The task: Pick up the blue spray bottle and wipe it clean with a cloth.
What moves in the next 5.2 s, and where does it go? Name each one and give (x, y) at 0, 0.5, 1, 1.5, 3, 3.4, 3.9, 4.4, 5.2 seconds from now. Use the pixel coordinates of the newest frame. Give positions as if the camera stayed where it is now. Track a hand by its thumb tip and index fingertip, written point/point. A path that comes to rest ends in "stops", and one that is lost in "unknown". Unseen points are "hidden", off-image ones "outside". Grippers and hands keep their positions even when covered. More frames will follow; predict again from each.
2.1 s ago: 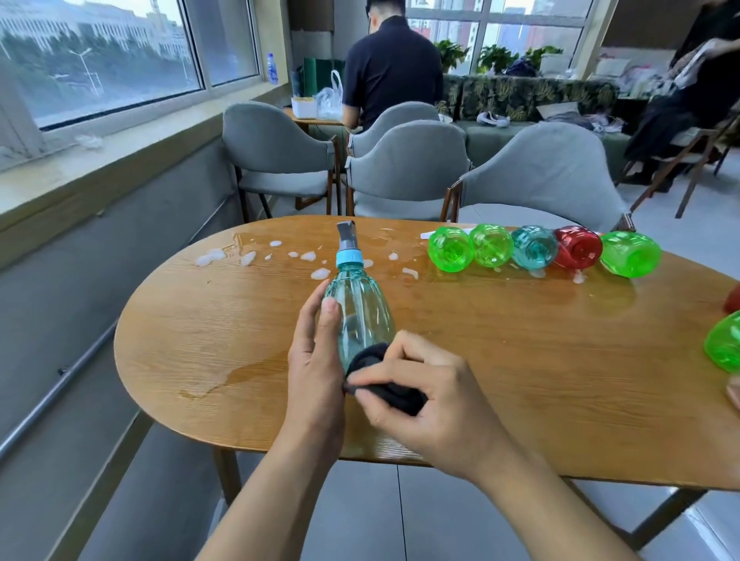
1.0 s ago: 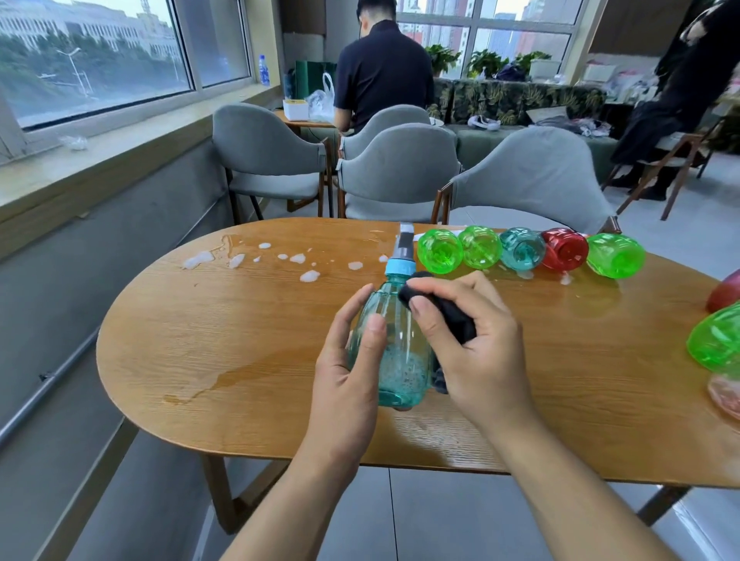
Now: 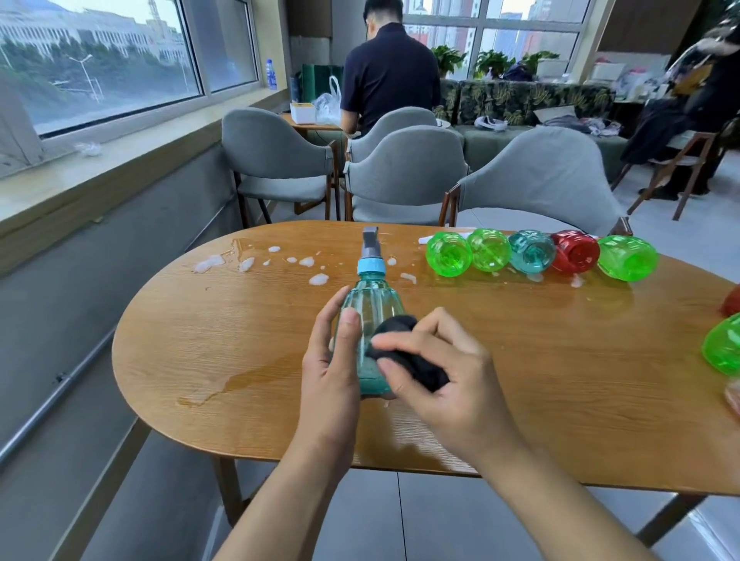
blue translucent spray bottle: (371, 322) (390, 326) (405, 343) (360, 324) (366, 315) (372, 318) (379, 318) (400, 342) (388, 336)
black cloth: (414, 361) (443, 363) (458, 324) (412, 379) (386, 345) (455, 336) (414, 346) (416, 280) (404, 301)
left hand: (355, 313)/(359, 286) (343, 303)/(374, 289) (387, 326)/(387, 286) (341, 307)/(344, 278) (352, 304)/(354, 274) (355, 308)/(355, 274) (363, 312)/(370, 283) (382, 317)/(386, 292) (369, 319)/(376, 290)
right hand: (387, 355)/(378, 336) (436, 317)/(428, 308) (429, 298)/(420, 279) (395, 366)/(387, 350) (374, 361)/(365, 350) (430, 320)/(423, 314) (393, 332)/(384, 318) (414, 295)/(400, 285) (398, 317)/(386, 307)

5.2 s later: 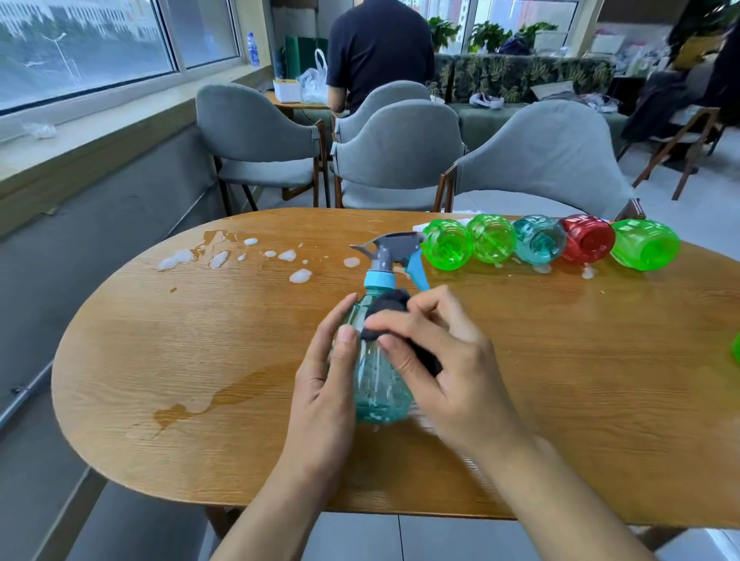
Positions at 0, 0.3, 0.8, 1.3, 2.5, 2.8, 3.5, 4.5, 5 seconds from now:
blue translucent spray bottle: (376, 353) (353, 325) (344, 317) (362, 322) (375, 335) (338, 327) (345, 323) (380, 336) (367, 322)
black cloth: (395, 310) (359, 370) (359, 345) (417, 366) (420, 297) (371, 347) (363, 347) (437, 327) (388, 349)
left hand: (352, 333)/(362, 296) (319, 311)/(335, 280) (314, 302)/(330, 280) (340, 304)/(336, 269) (359, 329)/(355, 281) (319, 304)/(312, 269) (328, 323)/(330, 277) (366, 340)/(364, 284) (353, 329)/(354, 282)
right hand: (388, 330)/(374, 317) (361, 384)/(345, 383) (349, 371)/(339, 356) (426, 310)/(409, 300) (430, 304)/(415, 272) (381, 351)/(365, 314) (366, 367)/(347, 335) (420, 311)/(409, 281) (382, 370)/(360, 344)

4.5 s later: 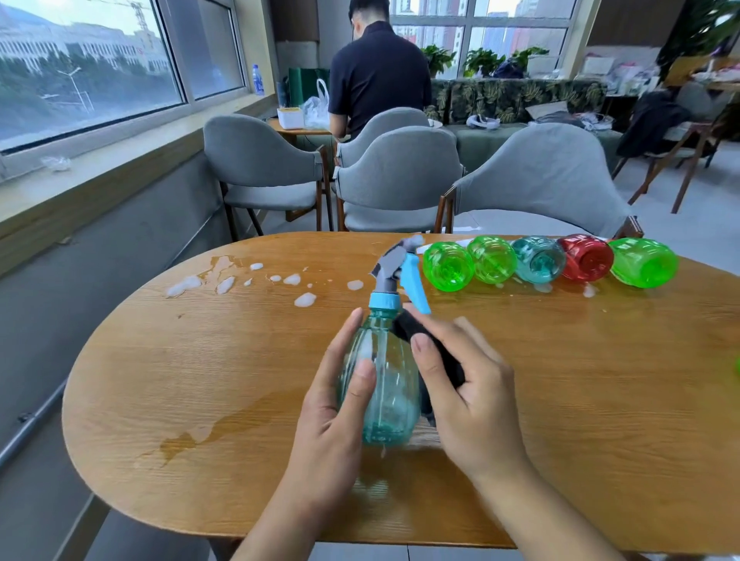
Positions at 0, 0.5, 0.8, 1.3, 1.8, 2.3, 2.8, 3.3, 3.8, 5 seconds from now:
blue translucent spray bottle: (384, 363) (371, 349) (371, 357) (357, 354) (372, 360) (390, 367) (365, 349) (380, 356) (368, 346) (361, 353)
black cloth: (439, 353) (393, 376) (461, 400) (395, 393) (424, 371) (434, 358) (461, 382) (451, 378) (386, 383) (415, 375)
left hand: (370, 368)/(368, 312) (358, 356)/(358, 309) (341, 337)/(348, 304) (339, 344)/(332, 301) (357, 347)/(353, 306) (380, 362)/(374, 316) (339, 330)/(338, 296) (363, 350)/(355, 301) (342, 342)/(348, 300) (332, 340)/(350, 308)
right hand: (422, 338)/(411, 308) (387, 396)/(365, 371) (437, 378)/(416, 358) (386, 412)/(365, 392) (411, 357)/(398, 322) (416, 344)/(406, 310) (439, 358)/(421, 331) (446, 338)/(433, 318) (376, 407)/(355, 388) (404, 390)/(383, 364)

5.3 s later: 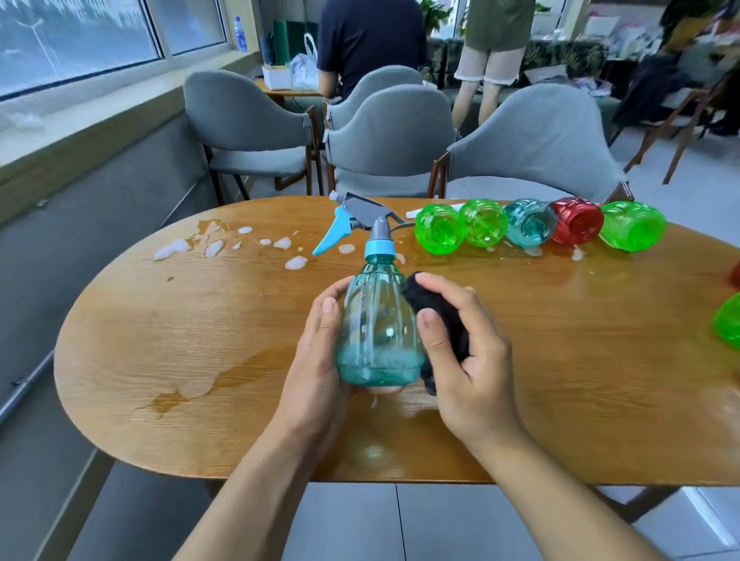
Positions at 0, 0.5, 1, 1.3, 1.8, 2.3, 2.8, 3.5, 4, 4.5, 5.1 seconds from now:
blue translucent spray bottle: (379, 313) (377, 339) (381, 351) (386, 353) (395, 357) (390, 356) (385, 350) (391, 348) (403, 361) (397, 350) (389, 347)
black cloth: (445, 322) (446, 265) (422, 275) (424, 273) (419, 241) (369, 263) (413, 271) (471, 241) (460, 259) (469, 250) (431, 224)
left hand: (331, 297)/(361, 280) (391, 359)/(358, 295) (403, 376)/(371, 303) (408, 378)/(372, 304) (423, 382)/(385, 305) (416, 381)/(379, 307) (410, 376)/(377, 303) (413, 375)/(379, 300) (424, 392)/(393, 312) (418, 379)/(385, 303) (416, 369)/(375, 298)
right hand: (429, 311)/(419, 281) (430, 255)/(423, 234) (393, 265)/(383, 252) (397, 262)/(387, 248) (395, 227)/(387, 216) (363, 280)/(352, 265) (392, 263)/(380, 248) (437, 227)/(424, 217) (417, 218)/(404, 224) (419, 194)/(407, 199) (400, 212)/(390, 208)

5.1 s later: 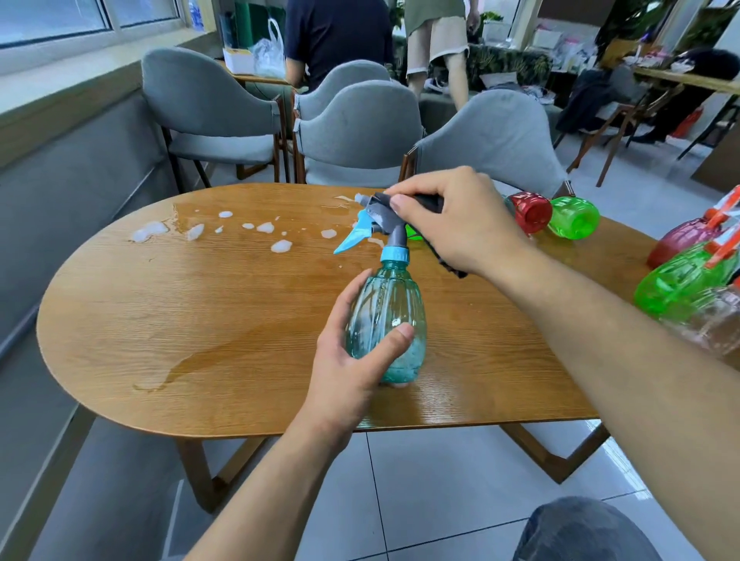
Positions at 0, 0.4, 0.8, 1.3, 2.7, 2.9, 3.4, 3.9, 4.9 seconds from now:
blue translucent spray bottle: (388, 310) (360, 294) (381, 293) (380, 280) (404, 321) (396, 319) (391, 317) (390, 314) (383, 310)
black cloth: (422, 206) (447, 270) (429, 322) (441, 302) (447, 229) (413, 259) (437, 238) (455, 258) (427, 216)
left hand: (414, 326)/(374, 270) (388, 307)/(339, 265) (383, 303)/(361, 273) (398, 284)/(380, 272) (434, 362)/(391, 287) (427, 359)/(384, 285) (422, 357)/(377, 281) (420, 353)/(377, 279) (409, 358)/(368, 273)
right hand: (397, 194)/(386, 191) (426, 237)/(414, 226) (424, 279)/(413, 268) (425, 285)/(415, 269) (434, 222)/(425, 206) (397, 255)/(385, 243) (421, 234)/(413, 217) (447, 260)/(438, 247) (403, 198)/(390, 212)

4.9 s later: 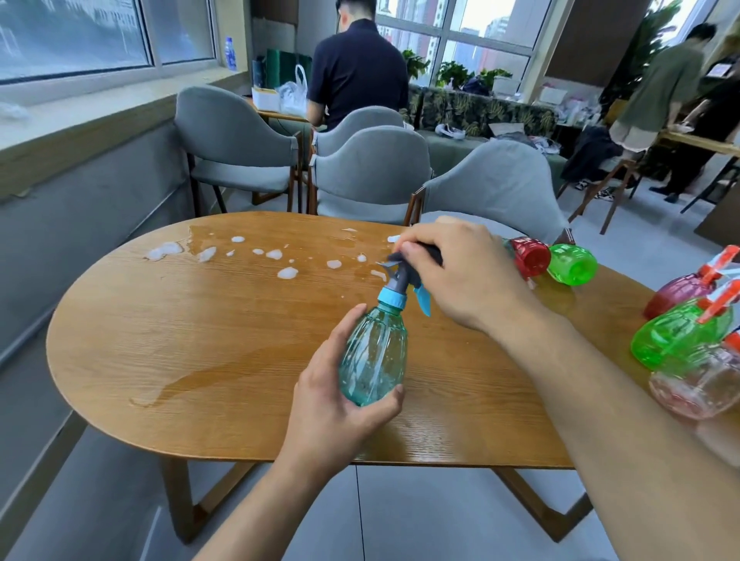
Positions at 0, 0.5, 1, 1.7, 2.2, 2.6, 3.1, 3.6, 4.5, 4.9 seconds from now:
blue translucent spray bottle: (379, 342) (379, 334) (412, 350) (453, 386) (523, 438) (676, 497) outside outside outside outside
black cloth: (425, 257) (444, 263) (458, 370) (526, 344) (648, 442) outside outside outside outside outside
left hand: (401, 392)/(367, 306) (414, 369)/(369, 298) (453, 410)/(400, 294) (523, 433)/(468, 327) (656, 522)/(557, 369) outside/(714, 413) outside outside outside outside
right hand: (404, 239)/(391, 251) (423, 242)/(404, 243) (444, 294)/(424, 291) (511, 362)/(489, 324) (627, 483)/(590, 431) outside outside outside outside outside

